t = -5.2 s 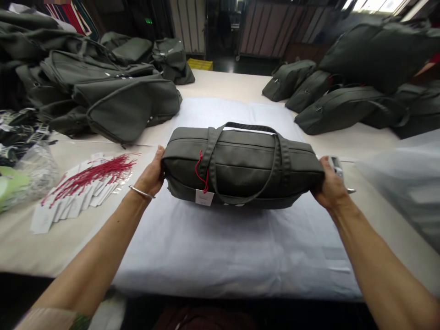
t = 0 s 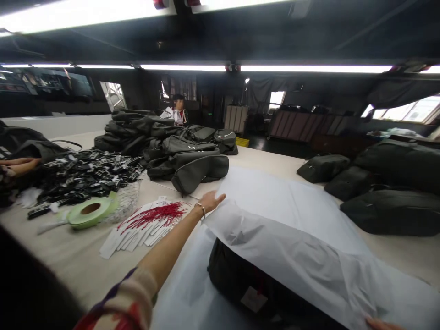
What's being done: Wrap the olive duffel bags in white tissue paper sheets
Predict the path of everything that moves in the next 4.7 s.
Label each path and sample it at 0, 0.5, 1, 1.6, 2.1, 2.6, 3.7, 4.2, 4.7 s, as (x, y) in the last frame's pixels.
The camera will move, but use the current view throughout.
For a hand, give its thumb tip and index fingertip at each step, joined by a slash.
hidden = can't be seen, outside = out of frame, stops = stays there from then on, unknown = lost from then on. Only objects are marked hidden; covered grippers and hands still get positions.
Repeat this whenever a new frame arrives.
white tissue paper sheet: (296, 261) (292, 252) (276, 263) (287, 263) (295, 266) (278, 252) outside outside outside
left hand: (225, 197)/(221, 195) (221, 195)/(222, 202) (196, 220)/(190, 226) (285, 261)/(287, 238) (288, 279)/(284, 242) (203, 324)/(207, 301) outside outside unknown

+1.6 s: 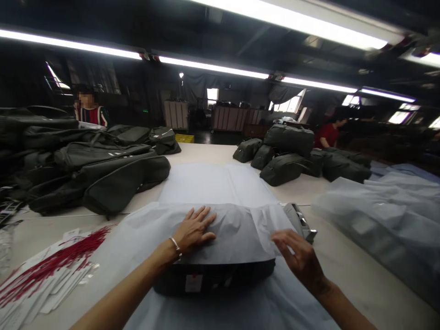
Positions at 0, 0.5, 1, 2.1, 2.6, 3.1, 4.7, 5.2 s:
white tissue paper sheet: (217, 237) (223, 235) (210, 231) outside outside (229, 291) (236, 229) (236, 230)
left hand: (216, 236)/(217, 215) (216, 250)/(212, 221) outside/(141, 324) outside unknown
right hand: (274, 240)/(268, 238) (246, 245)/(243, 217) (280, 261)/(277, 240) outside unknown

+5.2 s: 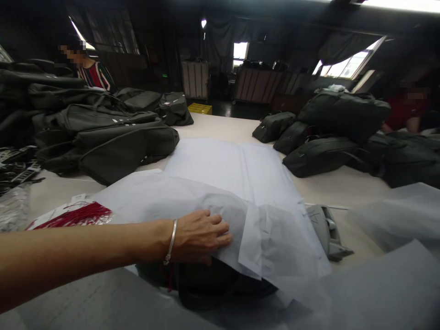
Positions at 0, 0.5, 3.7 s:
white tissue paper sheet: (234, 243) (231, 271) (224, 242)
left hand: (210, 261)/(228, 241) (234, 295)/(229, 295) (156, 250)/(162, 249)

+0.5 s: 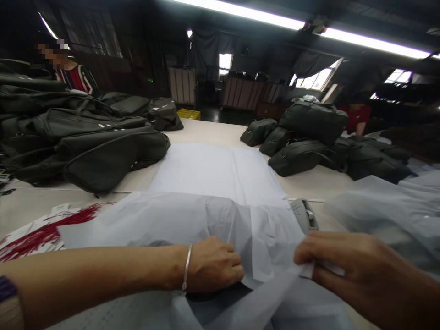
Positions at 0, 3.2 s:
white tissue paper sheet: (230, 257) (223, 231)
left hand: (234, 276)/(230, 276) (170, 236)/(170, 239)

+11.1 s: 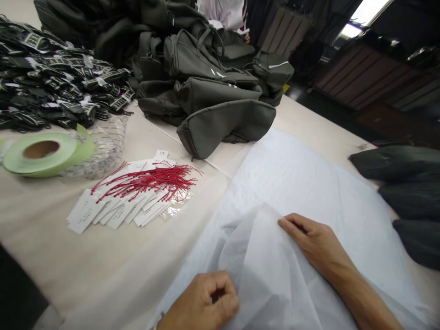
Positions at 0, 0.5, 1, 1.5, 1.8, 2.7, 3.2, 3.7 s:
white tissue paper sheet: (272, 280) (270, 271) (263, 260) (256, 269) (252, 271) (287, 303) outside outside
left hand: (238, 301)/(224, 309) (228, 275)/(219, 285) (223, 235)/(222, 213) (217, 303)/(219, 325) (209, 312)/(219, 324) outside outside/(342, 308) (331, 325)/(338, 288)
right hand: (280, 221)/(281, 231) (291, 220)/(290, 223) (275, 220)/(275, 221) (278, 230)/(278, 227) (263, 226)/(266, 234) (265, 237)/(267, 240) outside outside/(371, 282)

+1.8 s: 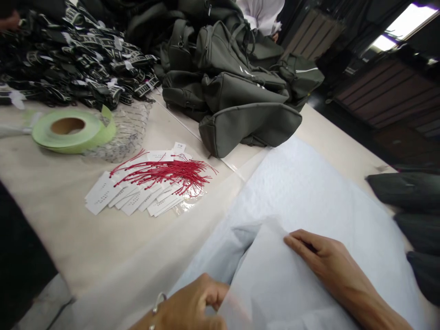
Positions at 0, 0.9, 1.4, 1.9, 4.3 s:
white tissue paper sheet: (275, 284) (313, 326) outside outside outside
left hand: (238, 324)/outside outside outside outside/(371, 321) outside/(368, 321)
right hand: (286, 238)/(285, 246) (284, 249)/(285, 252) outside outside/(405, 320) unknown

